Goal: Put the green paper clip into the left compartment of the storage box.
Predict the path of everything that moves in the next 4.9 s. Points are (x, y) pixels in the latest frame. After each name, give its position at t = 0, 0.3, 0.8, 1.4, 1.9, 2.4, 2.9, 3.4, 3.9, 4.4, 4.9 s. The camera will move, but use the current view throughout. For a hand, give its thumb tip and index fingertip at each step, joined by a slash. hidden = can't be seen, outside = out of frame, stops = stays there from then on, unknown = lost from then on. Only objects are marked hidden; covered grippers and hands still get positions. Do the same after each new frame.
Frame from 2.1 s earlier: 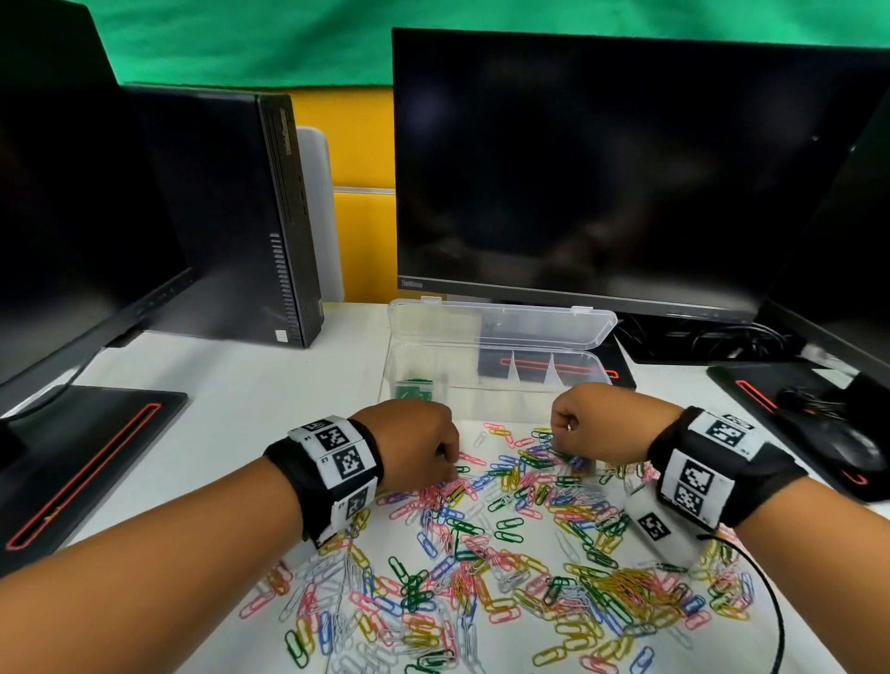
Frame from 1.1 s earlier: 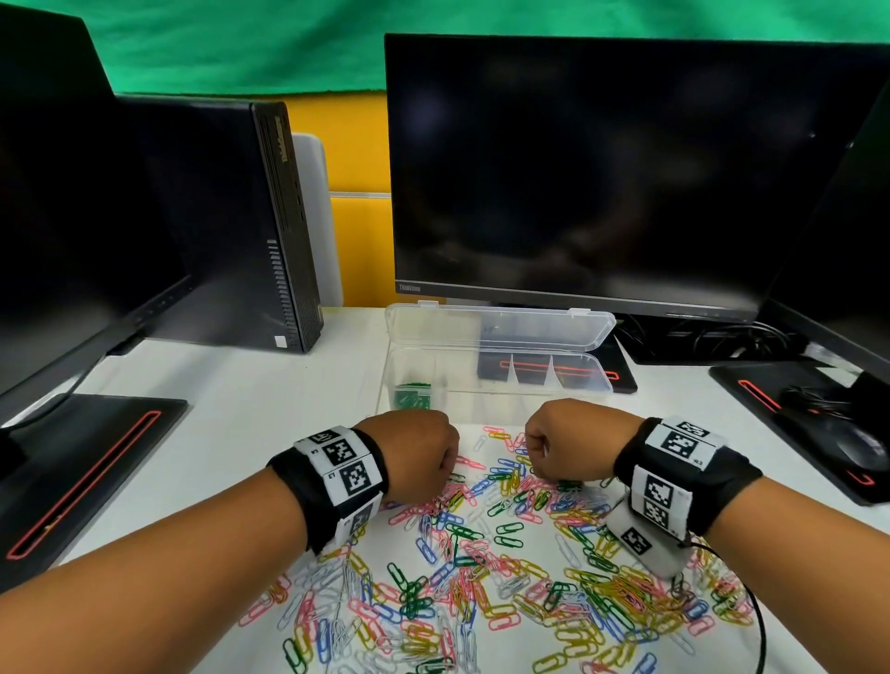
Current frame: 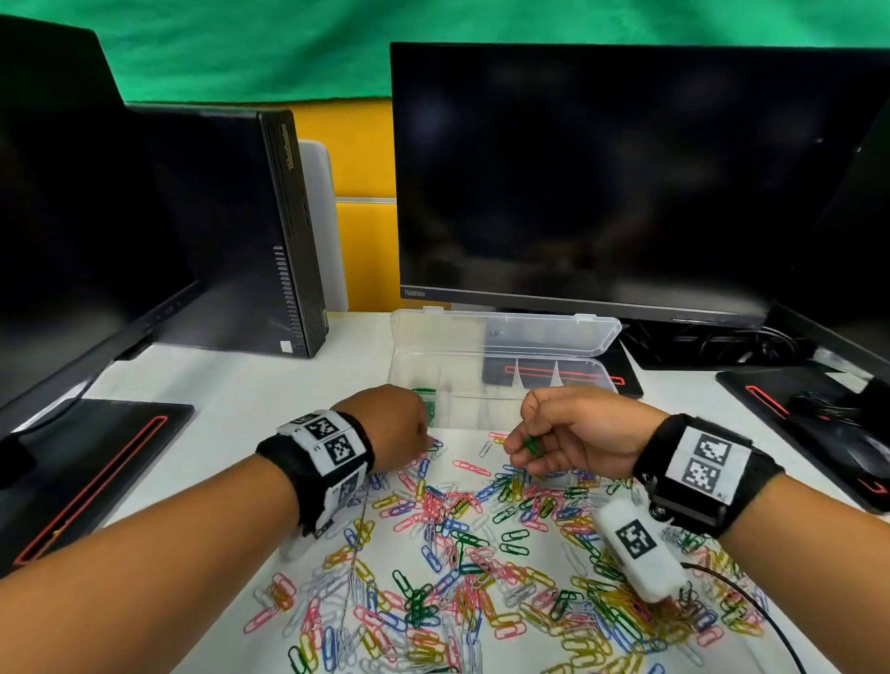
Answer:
bunch of green paper clips: (533, 446) (527, 450) (519, 456) (481, 360) hidden hidden hidden hidden hidden hidden hidden
left hand: (429, 435)/(416, 443) (420, 435)/(414, 443) (413, 424)/(412, 431) (406, 365)/(408, 374) (384, 371)/(416, 341) (443, 384)/(464, 376) (464, 519)/(468, 524) (461, 524)/(460, 513) (435, 504)/(431, 498) (437, 473)/(453, 460) (476, 510)/(447, 501)
right hand: (526, 433)/(529, 422) (525, 442)/(519, 448) (513, 483)/(512, 487) (463, 374)/(464, 379) (428, 358)/(418, 348) (513, 490)/(511, 488) (510, 465)/(496, 463) (513, 550)/(524, 533) (523, 539)/(526, 540) (533, 485)/(526, 482) (533, 503)/(539, 506)

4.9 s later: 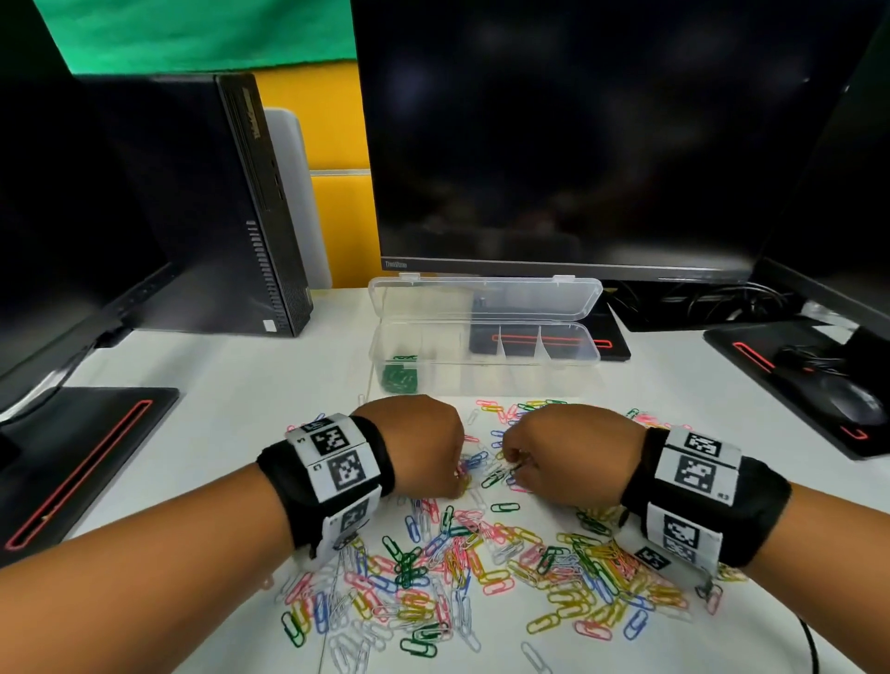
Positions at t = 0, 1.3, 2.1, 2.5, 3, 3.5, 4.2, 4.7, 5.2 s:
green paper clip: (505, 507) (505, 507) (505, 507) (460, 449) (412, 387) (372, 335) hidden hidden hidden
left hand: (463, 475)/(435, 468) (490, 485)/(487, 488) (474, 497)/(492, 493) (493, 482)/(488, 492) (428, 347)/(423, 356) (376, 327)/(392, 312) (398, 514)/(415, 508) (406, 477)/(417, 474) (386, 462)/(388, 456)
right hand: (519, 466)/(526, 468) (537, 398)/(528, 397) (547, 424)/(548, 432) (530, 459)/(533, 474) (494, 400)/(501, 408) (411, 312)/(409, 319) (472, 480)/(465, 494) (465, 442)/(455, 443) (456, 449)/(467, 459)

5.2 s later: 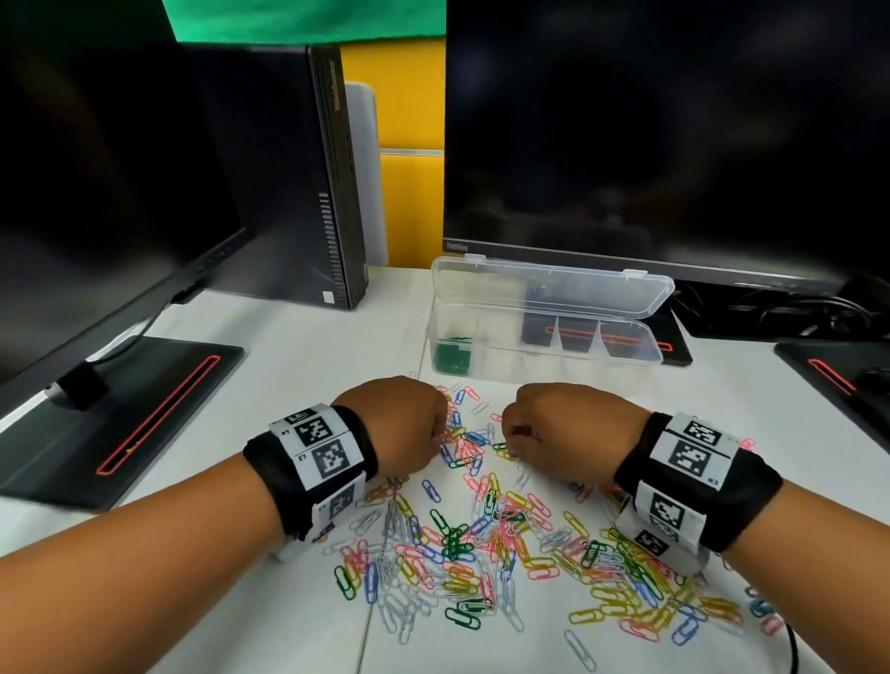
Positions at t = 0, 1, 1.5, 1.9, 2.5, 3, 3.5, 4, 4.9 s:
green paper clip: hidden hidden (483, 446) (483, 446) (483, 446) (483, 446) (460, 419) (433, 388) hidden
left hand: (437, 439)/(439, 434) (465, 465)/(460, 458) (450, 452)/(443, 452) (450, 455)/(446, 462) (456, 456)/(447, 461) (432, 406)/(443, 396) (495, 435)/(493, 437) (453, 388)/(434, 386) (434, 480)/(439, 496)
right hand: (508, 434)/(518, 445) (521, 434)/(469, 414) (514, 427)/(480, 430) (521, 428)/(505, 439) (502, 435)/(521, 436) (505, 429)/(514, 432) (514, 430)/(520, 432) (524, 460)/(522, 484) (511, 468)/(482, 472)

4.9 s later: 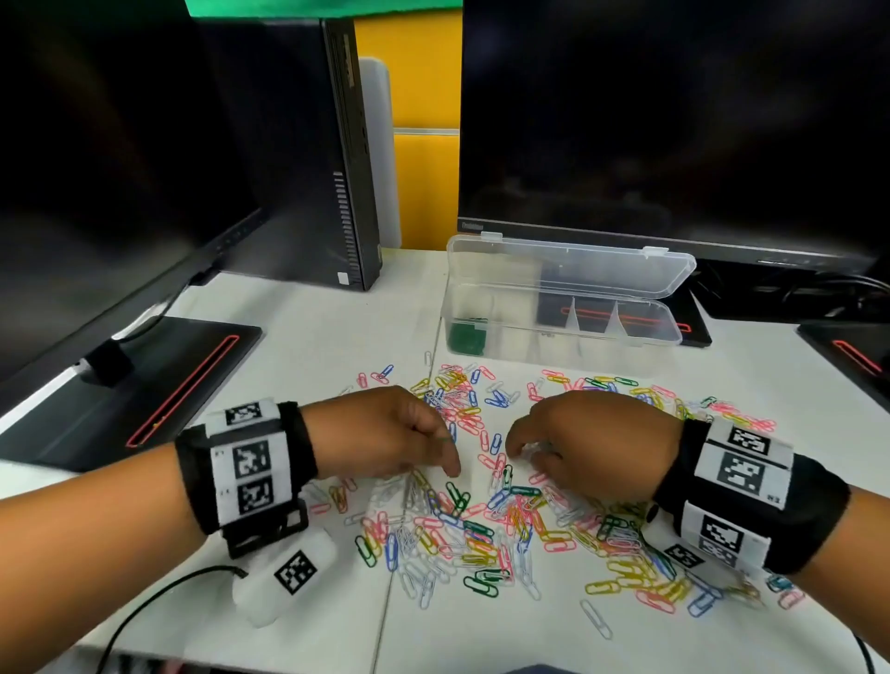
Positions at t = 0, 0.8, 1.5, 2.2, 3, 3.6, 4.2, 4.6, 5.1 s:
green paper clip: (366, 550) (367, 551) (347, 454) (382, 449) (417, 443) (456, 463) (432, 309) hidden hidden
left hand: (451, 454)/(455, 470) (367, 540)/(382, 523) (345, 460)/(341, 442) (447, 475)/(454, 477) (447, 448)/(451, 455) (469, 484)/(468, 482) (442, 298)/(463, 296) (458, 282)/(486, 275) (429, 513)/(457, 513)
right hand: (527, 444)/(497, 449) (518, 455)/(511, 455) (549, 447)/(532, 431) (535, 451)/(537, 464) (531, 469)/(536, 479) (507, 342)/(503, 341) (497, 310)/(480, 300) (519, 452)/(483, 460) (495, 492)/(480, 498)

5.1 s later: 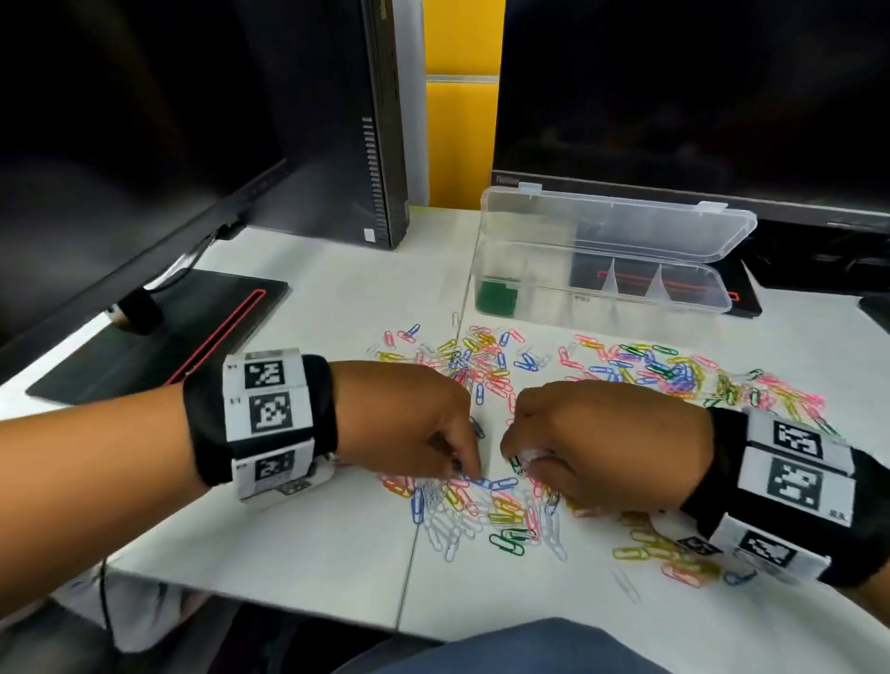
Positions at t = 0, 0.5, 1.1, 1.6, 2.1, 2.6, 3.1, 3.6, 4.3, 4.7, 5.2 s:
green paper clip: (506, 545) (506, 545) (506, 545) (506, 545) (506, 545) (506, 568) (447, 317) hidden hidden hidden hidden
left hand: (457, 472)/(484, 474) (517, 460)/(531, 466) (505, 459)/(510, 467) (503, 464)/(494, 465) (493, 424)/(524, 436) (498, 556)/(482, 552) (470, 305)/(477, 304) (486, 242)/(500, 225) (577, 345)/(603, 357) (612, 338)/(601, 355) (611, 342)/(605, 345)
right hand: (525, 455)/(508, 460) (531, 461)/(520, 430) (532, 518)/(525, 513) (557, 524)/(580, 533) (562, 512)/(559, 508) (542, 519)/(543, 512) unknown

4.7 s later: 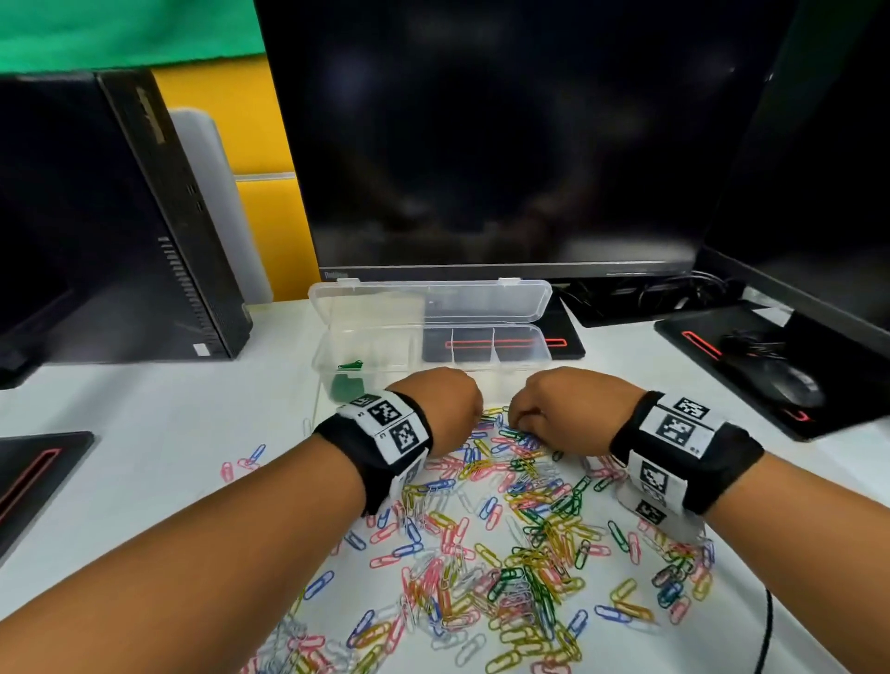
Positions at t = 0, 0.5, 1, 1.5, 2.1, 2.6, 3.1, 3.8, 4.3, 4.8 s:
green paper clip: hidden hidden hidden (511, 438) (435, 372) (374, 320) (341, 369) hidden hidden hidden
left hand: (462, 412)/(456, 431) (461, 417)/(457, 421) (461, 427)/(502, 420) (503, 430)/(520, 429) (474, 427)/(477, 430) (365, 317)/(368, 320) (312, 365)/(336, 361) (458, 424)/(474, 428) (484, 431)/(495, 439) (491, 433)/(493, 437)
right hand: (523, 423)/(512, 432) (525, 434)/(516, 441) (534, 415)/(511, 422) (547, 404)/(541, 422) (528, 426)/(521, 428) (524, 416)/(528, 408) (361, 347)/(356, 347) (629, 416)/(617, 421) (593, 402)/(596, 411) (597, 405)/(589, 413)

